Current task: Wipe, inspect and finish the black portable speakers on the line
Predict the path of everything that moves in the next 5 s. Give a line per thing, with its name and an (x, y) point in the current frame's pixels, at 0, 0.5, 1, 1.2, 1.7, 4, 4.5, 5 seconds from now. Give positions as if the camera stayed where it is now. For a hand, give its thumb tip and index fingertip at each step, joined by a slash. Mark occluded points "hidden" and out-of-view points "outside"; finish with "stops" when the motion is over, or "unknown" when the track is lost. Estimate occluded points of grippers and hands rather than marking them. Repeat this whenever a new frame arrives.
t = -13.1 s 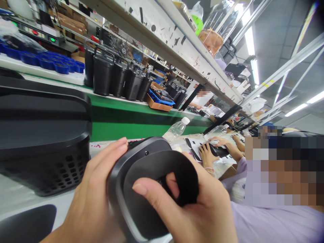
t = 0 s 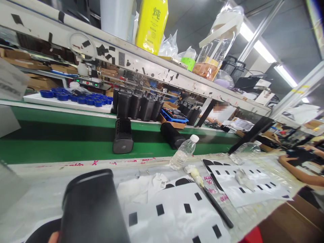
black portable speaker: hidden hidden (59, 168) (71, 160) (89, 157) (105, 154) stops
white backing sheet with black squares: (172, 217) (151, 236) outside outside outside outside outside outside

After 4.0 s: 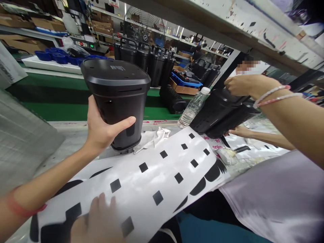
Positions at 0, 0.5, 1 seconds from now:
white backing sheet with black squares: (142, 186) (156, 176) (150, 178)
black oval adhesive pad: (58, 232) (97, 209) (80, 207)
right hand: (64, 242)/(75, 219) (100, 205)/(116, 203) (202, 159)/(191, 161)

